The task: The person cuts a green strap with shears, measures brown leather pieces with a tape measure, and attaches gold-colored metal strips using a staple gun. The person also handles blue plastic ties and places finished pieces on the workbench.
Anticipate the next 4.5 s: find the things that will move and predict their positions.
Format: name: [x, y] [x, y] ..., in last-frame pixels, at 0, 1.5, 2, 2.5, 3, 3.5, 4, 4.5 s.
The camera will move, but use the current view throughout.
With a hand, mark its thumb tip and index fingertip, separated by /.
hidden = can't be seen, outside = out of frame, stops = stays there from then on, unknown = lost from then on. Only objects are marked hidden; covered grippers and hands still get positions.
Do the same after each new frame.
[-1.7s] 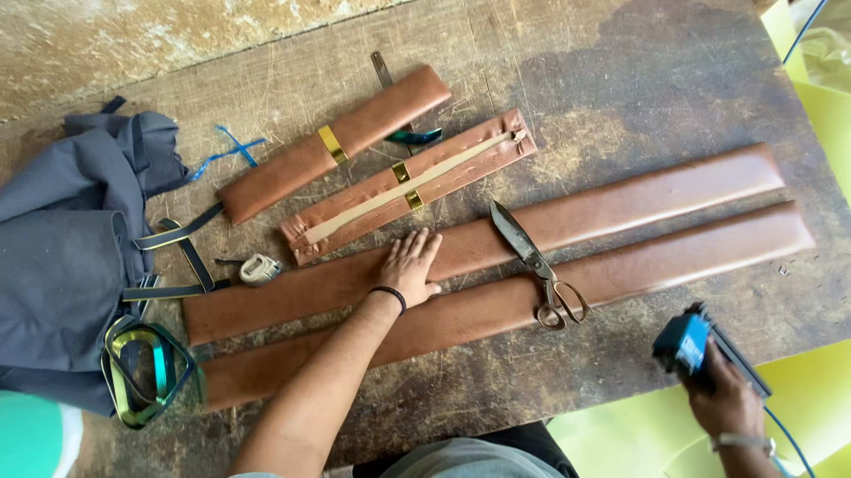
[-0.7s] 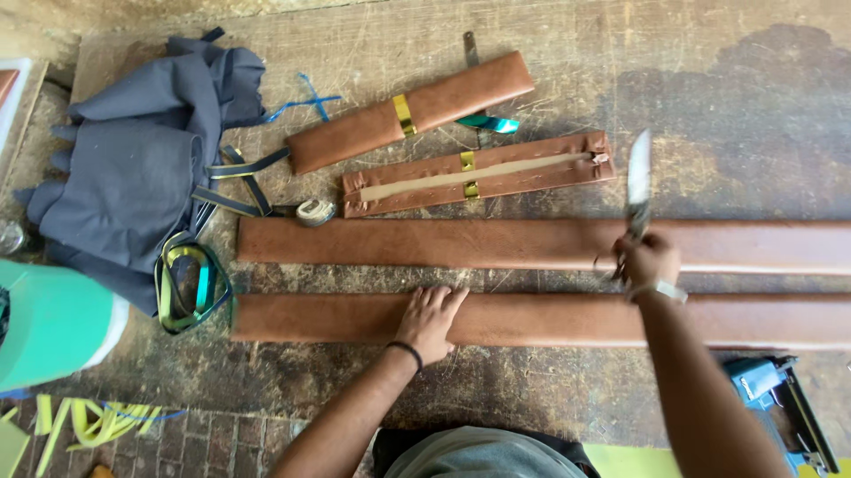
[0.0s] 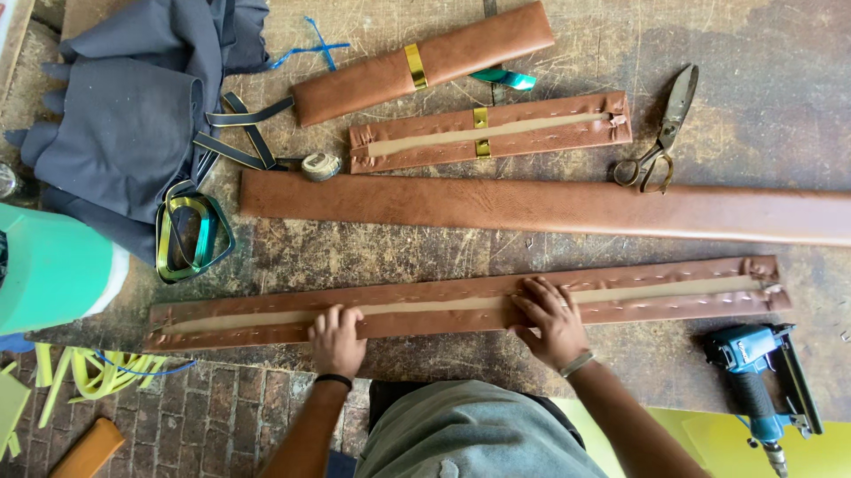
long brown leather panel: [472, 304] [452, 294] stops
white tape measure: [319, 166] [341, 264] [318, 263] stops
gold metallic strip: hidden hidden hidden hidden [387, 254] [441, 265] [473, 283] [469, 288]
green strip with dark backing: hidden hidden hidden hidden [350, 243] [348, 251] [346, 261] [346, 261]
left hand: [361, 336]/[356, 316] [387, 278]/[383, 245] [273, 155]/[300, 124] [305, 163]/[306, 156] [400, 268]/[404, 284] [424, 223]/[428, 215] [448, 232]/[445, 233] [467, 236]/[459, 229]
right hand: [512, 327]/[514, 293] [398, 261]/[406, 253] [415, 283]/[420, 277] [409, 282]/[409, 276] [397, 234]/[395, 220] [443, 247]/[444, 223] [469, 260]/[460, 227] [479, 257]/[483, 229]

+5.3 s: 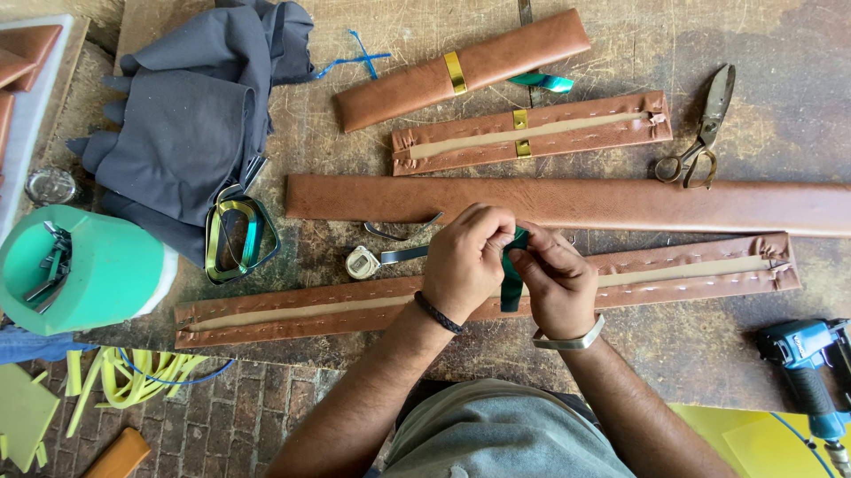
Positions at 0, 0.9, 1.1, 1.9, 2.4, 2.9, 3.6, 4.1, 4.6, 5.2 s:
gold metallic strip: [512, 270] [505, 261] [509, 266] [508, 267] [514, 292] [516, 271] [565, 216] [520, 240] stops
gold metallic strip: [402, 234] [402, 234] [402, 234] [402, 234] [402, 234] [402, 234] [402, 234] [402, 234] [355, 223] [286, 226]
blue plastic film strip: hidden hidden hidden hidden hidden [511, 244] [448, 227] [379, 215] [320, 215] [470, 184]
left hand: [508, 225]/[506, 227] [503, 230]/[498, 221] [507, 234]/[504, 224] [501, 224]/[498, 218] [504, 233]/[501, 231] [514, 248]/[513, 229] [376, 221]/[384, 223] [363, 227]/[354, 229] [312, 236]/[307, 207] [396, 227]/[405, 220]
right hand: [512, 255]/[517, 225] [514, 247]/[512, 221] [517, 253]/[515, 227] [512, 249]/[513, 222] [514, 260]/[510, 235] [523, 253]/[516, 225] [628, 206]/[618, 209] [551, 224]/[559, 210] [446, 238]/[445, 234] [464, 283]/[456, 268]

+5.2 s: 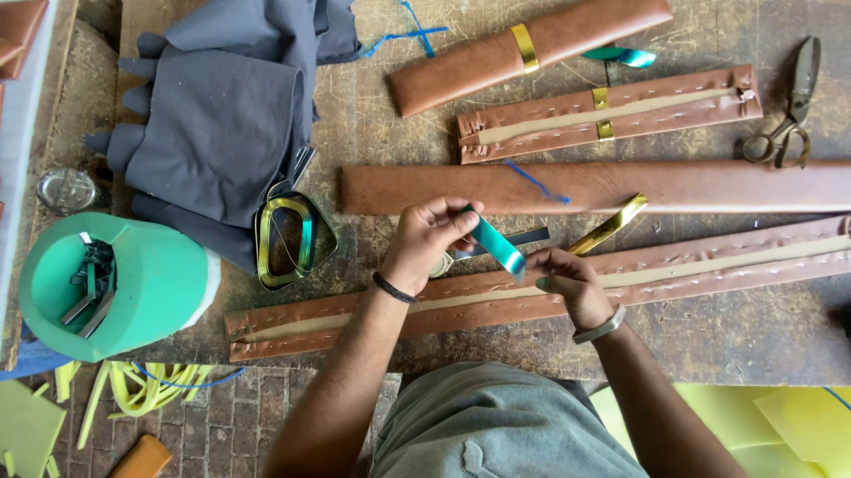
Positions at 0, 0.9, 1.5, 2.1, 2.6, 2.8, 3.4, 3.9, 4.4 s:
white tape measure: [440, 263] [440, 263] [440, 263] [440, 263] [440, 263] [440, 263] [440, 263] [437, 262] [512, 284]
gold metallic strip: [495, 243] outside [836, 333] [660, 231] [695, 243] [612, 242] [599, 241] [549, 315] [593, 333]
blue plastic film strip: hidden hidden hidden [526, 237] [350, 201] [375, 206] [400, 211] [390, 204] [390, 204]
left hand: [474, 221]/[480, 213] [552, 259]/[548, 252] [543, 260]/[548, 250] [462, 237]/[463, 235] [319, 216]/[306, 190] [354, 206]/[341, 208] [385, 228]/[369, 212] [430, 283]/[447, 238] [488, 275]/[497, 260]
right hand: [538, 276]/[527, 261] [569, 276]/[565, 266] [618, 217]/[606, 221] [637, 210]/[630, 215] [705, 209]/[675, 209] [625, 210]/[610, 228] [628, 204]/[604, 210] [532, 274]/[534, 270] [511, 279]/[511, 277]

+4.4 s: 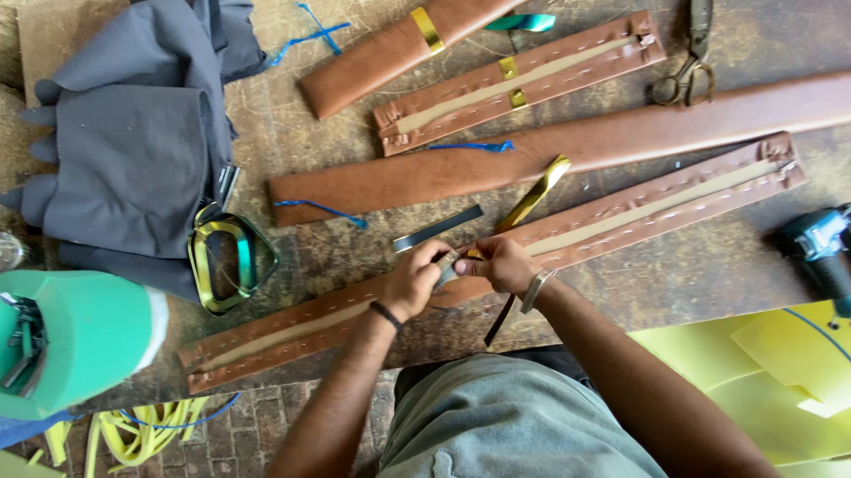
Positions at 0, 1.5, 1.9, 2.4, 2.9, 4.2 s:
white tape measure: [444, 267] [517, 259] [519, 260] [522, 259] [526, 256] [473, 256]
gold metallic strip: [503, 300] hidden [585, 296] stops
left hand: [438, 262]/[447, 245] [511, 256]/[507, 256] [516, 255]/[513, 256] [523, 253]/[520, 256] [530, 249]/[528, 247] [557, 261]/[522, 236]
right hand: [463, 262]/[465, 260] [769, 147]/[758, 175] [560, 273]/[555, 277] [560, 260]/[560, 270] [562, 262]/[562, 270] [559, 261]/[553, 266]

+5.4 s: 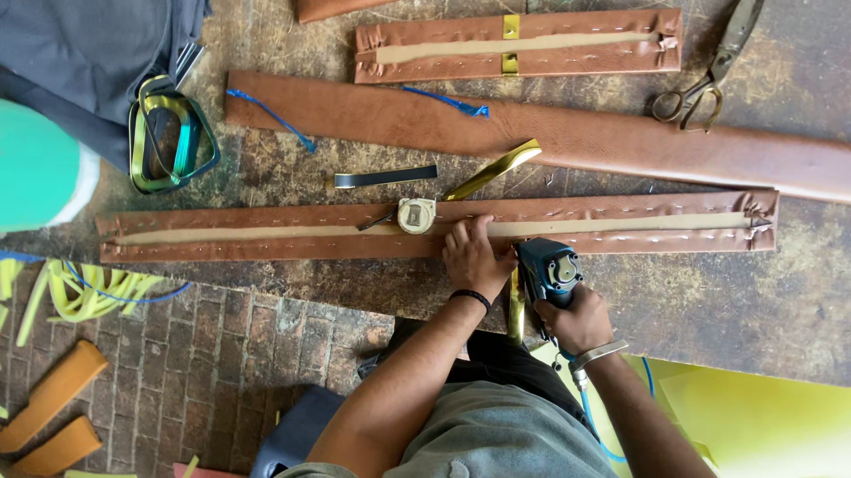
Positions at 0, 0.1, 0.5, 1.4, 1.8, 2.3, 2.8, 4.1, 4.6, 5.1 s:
blue pneumatic staple gun: [549, 276] [551, 274] [597, 252] [568, 220] stops
white tape measure: [416, 215] [416, 215] [416, 215] [325, 249] [252, 244] [141, 243] [142, 240] [139, 235] stops
gold metallic strip: [493, 170] [493, 170] [493, 170] [493, 170] [493, 170] [493, 170] [493, 170] [493, 170] [493, 170] [530, 160]
green strip with dark backing: [386, 177] [386, 177] [386, 177] [386, 177] [386, 177] [386, 177] [386, 177] [413, 174] [386, 264] [394, 160]
left hand: [516, 253]/[487, 218] [520, 253]/[489, 217] [514, 255]/[489, 222] [347, 262]/[339, 222] [276, 266]/[270, 235] [164, 242]/[168, 237] [161, 238]/[169, 234] [157, 235]/[163, 232] stops
right hand: [543, 303]/[560, 310] [546, 303]/[560, 308] [578, 277]/[605, 262] [374, 246]/[377, 243] [311, 244]/[313, 241] [375, 226]/[380, 222] [394, 225]/[395, 220] [394, 179]/[403, 165] [396, 221]/[397, 219] [525, 135]/[558, 144]

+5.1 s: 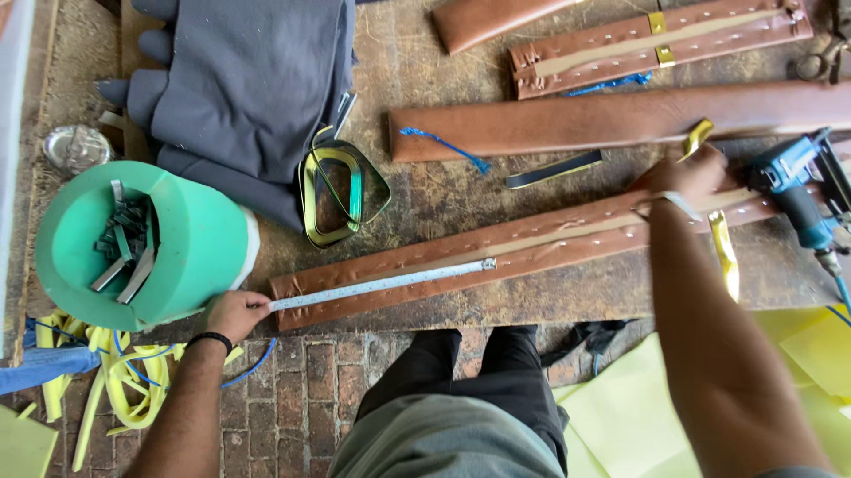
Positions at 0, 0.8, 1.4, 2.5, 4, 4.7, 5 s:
blue pneumatic staple gun: [800, 189] [800, 189] [800, 189] [800, 189] [536, 299] [584, 290] [657, 283]
white tape measure: [253, 308] [253, 310] [253, 308] [436, 199] stops
gold metallic strip: [691, 143] [508, 312] [509, 307] [498, 309] [509, 307] stops
left hand: [273, 306]/[271, 300] [272, 309]/[271, 304] [275, 308]/[275, 302] [483, 277]/[461, 230] [499, 268]/[474, 221] [500, 271]/[474, 217] [474, 291]/[467, 223]
right hand: [674, 123]/[713, 124] [510, 290]/[510, 293] [501, 279]/[499, 285] [487, 281]/[482, 288] [531, 316]/[538, 328] [575, 312]/[592, 299] [642, 307]/[653, 266]

